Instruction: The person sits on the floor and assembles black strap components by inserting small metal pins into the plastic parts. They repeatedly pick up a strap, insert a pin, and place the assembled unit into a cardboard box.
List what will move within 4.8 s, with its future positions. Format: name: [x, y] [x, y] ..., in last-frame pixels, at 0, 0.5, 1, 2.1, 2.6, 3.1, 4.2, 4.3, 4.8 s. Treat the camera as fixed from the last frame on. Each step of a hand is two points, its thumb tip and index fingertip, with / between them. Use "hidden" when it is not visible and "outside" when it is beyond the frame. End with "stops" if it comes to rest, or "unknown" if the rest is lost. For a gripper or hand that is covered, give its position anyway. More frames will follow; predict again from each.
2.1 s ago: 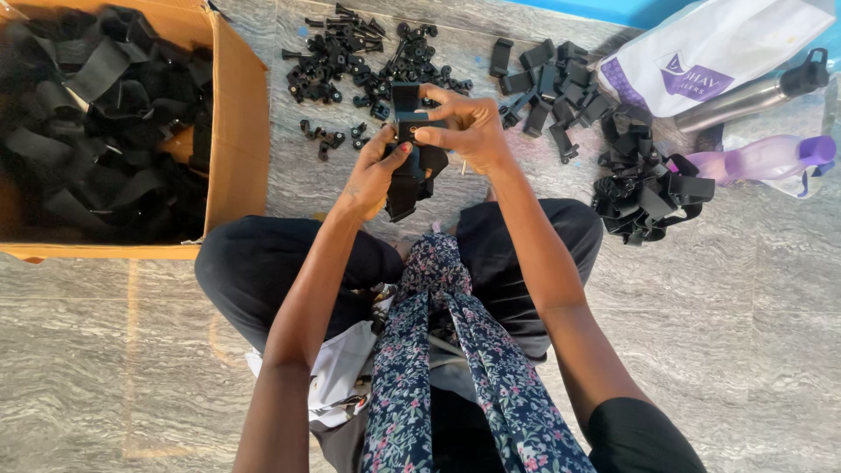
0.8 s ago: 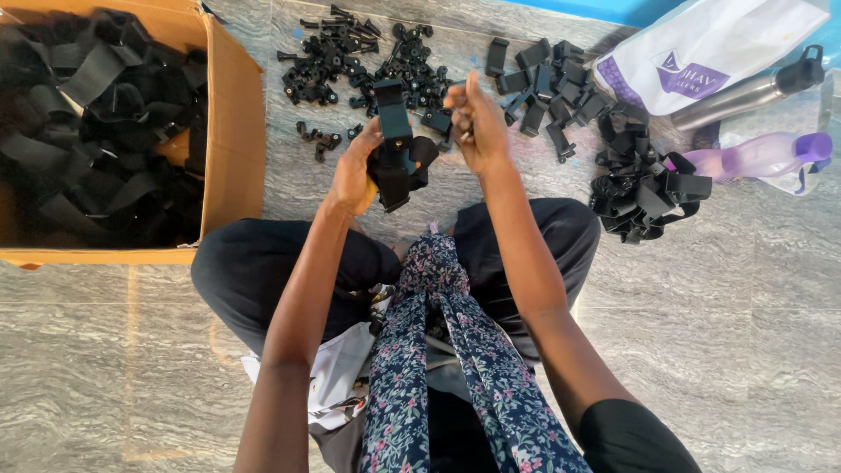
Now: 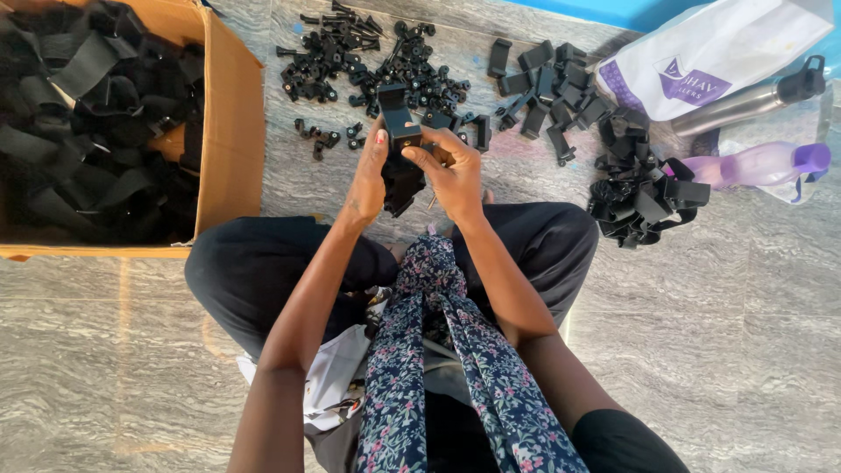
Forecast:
black phone clamp mount with strap: [401, 145] [401, 146] [396, 156] [397, 163] [399, 162] [400, 166] [401, 191] stops
black thumb screw: [435, 197] [436, 199] [458, 129] [430, 154] [429, 152] [431, 159] [427, 181] stops
left hand: [379, 132]/[390, 107] [379, 135]/[392, 114] [365, 135]/[400, 130] [380, 156]/[410, 148] [394, 156]/[409, 149] [401, 160]/[415, 149] [407, 192]/[412, 180] stops
right hand: [406, 153]/[410, 128] [404, 153]/[409, 125] [468, 136]/[465, 123] [431, 162]/[434, 147] [431, 160]/[437, 144] [429, 170]/[441, 136] [437, 180]/[438, 177] [437, 183]/[441, 167] [435, 192]/[436, 178]

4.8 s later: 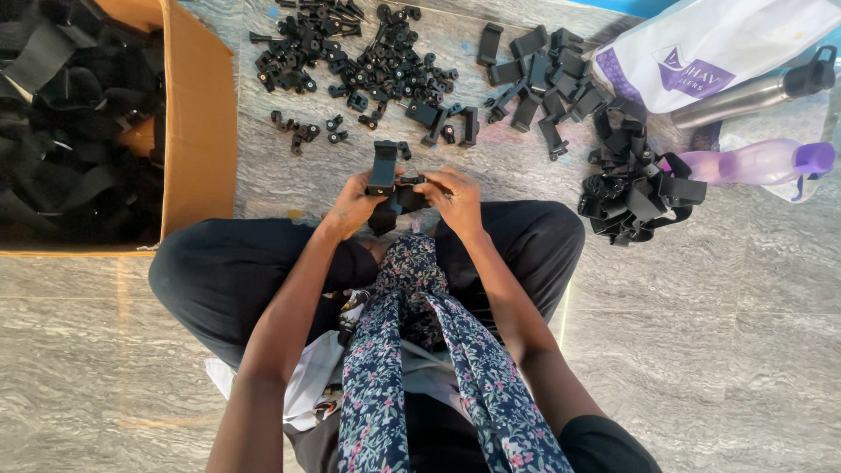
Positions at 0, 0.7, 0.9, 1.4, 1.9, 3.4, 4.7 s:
left hand: [394, 189]/[402, 172] [395, 194]/[403, 177] [396, 192]/[404, 177] [392, 191]/[403, 175] [378, 176]/[400, 168] [377, 164]/[388, 183] [380, 167]/[391, 180]
right hand: [421, 187]/[421, 173] [425, 178]/[422, 177] [424, 189]/[424, 168] [419, 185]/[427, 190] [426, 180]/[421, 170] [417, 187]/[413, 181] [420, 200]/[419, 178]

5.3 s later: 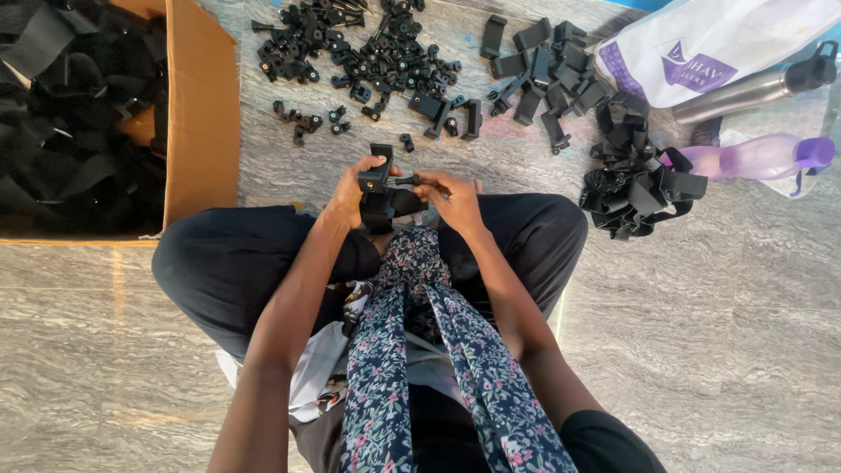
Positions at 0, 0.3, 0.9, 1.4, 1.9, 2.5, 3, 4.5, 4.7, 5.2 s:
black phone clamp mount with strap: [378, 188] [379, 189] [379, 187] [378, 154] [371, 139] [377, 131] [394, 129] [396, 129] [397, 130] [391, 125]
black thumb screw: [409, 180] [409, 182] [409, 181] [413, 139] [402, 120] [407, 120] [422, 115] [424, 121] stops
left hand: [381, 157]/[394, 172] [381, 158]/[395, 172] [382, 156]/[395, 169] [376, 115]/[391, 130] [371, 98]/[385, 113] [353, 83]/[389, 113] [387, 107]/[397, 110] [395, 125]/[402, 121] [395, 123]/[404, 118] [390, 121]/[397, 112]
right hand: [424, 187]/[418, 170] [418, 190]/[418, 170] [421, 188]/[416, 172] [420, 149]/[419, 125] [404, 129]/[407, 113] [413, 130]/[413, 117] [427, 123]/[429, 112] [427, 127]/[428, 115] stops

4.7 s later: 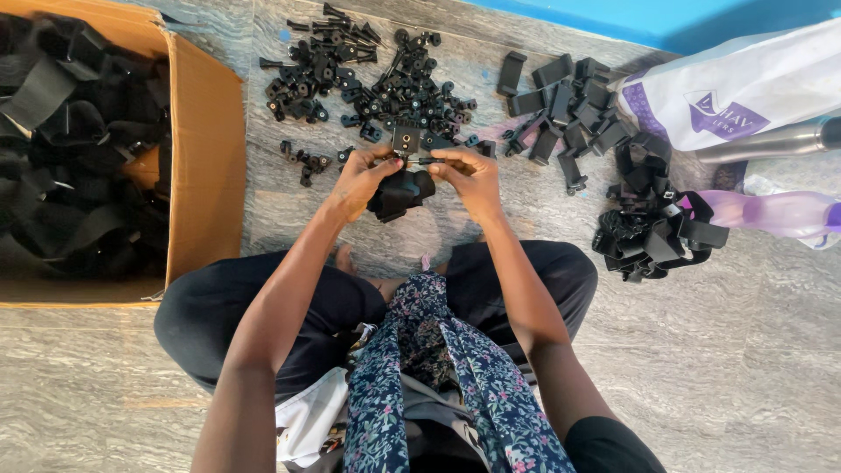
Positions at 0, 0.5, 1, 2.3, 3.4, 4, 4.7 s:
black phone clamp mount with strap: [402, 169] [396, 164] [400, 169] [375, 144] [398, 152] [407, 154] [411, 156]
black thumb screw: [430, 160] [425, 160] [429, 165] [447, 135] [435, 143] [427, 153] [437, 157]
left hand: [401, 163]/[410, 157] [395, 160]/[402, 151] [399, 164]/[408, 156] [373, 141]/[379, 130] [400, 150]/[408, 142] [406, 157]/[415, 146] [406, 157]/[411, 138]
right hand: [432, 165]/[432, 150] [433, 169]/[433, 155] [432, 176]/[440, 149] [445, 131]/[444, 123] [446, 150]/[440, 137] [434, 161]/[430, 146] [448, 160]/[447, 147]

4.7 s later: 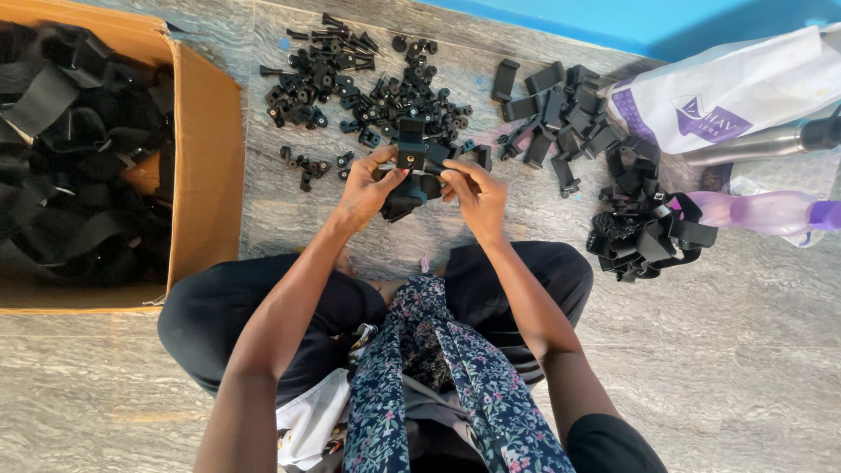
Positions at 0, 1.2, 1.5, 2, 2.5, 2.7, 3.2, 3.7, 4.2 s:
black phone clamp mount with strap: [409, 169] [412, 172] [412, 176] [416, 178] [406, 175] [401, 182] [400, 195] stops
black thumb screw: [435, 171] [440, 172] [441, 177] [442, 176] [432, 173] [429, 175] [425, 188] stops
left hand: [404, 171]/[409, 151] [407, 174]/[411, 155] [408, 175]/[414, 158] [408, 179]/[416, 163] [403, 176]/[410, 160] [400, 180]/[404, 165] [398, 194]/[402, 181] stops
right hand: [446, 173]/[445, 161] [449, 179]/[449, 167] [451, 177]/[449, 166] [443, 177]/[445, 163] [442, 179]/[441, 160] [439, 184]/[439, 163] [436, 189]/[432, 178] [429, 199]/[427, 190] [431, 191]/[429, 184]

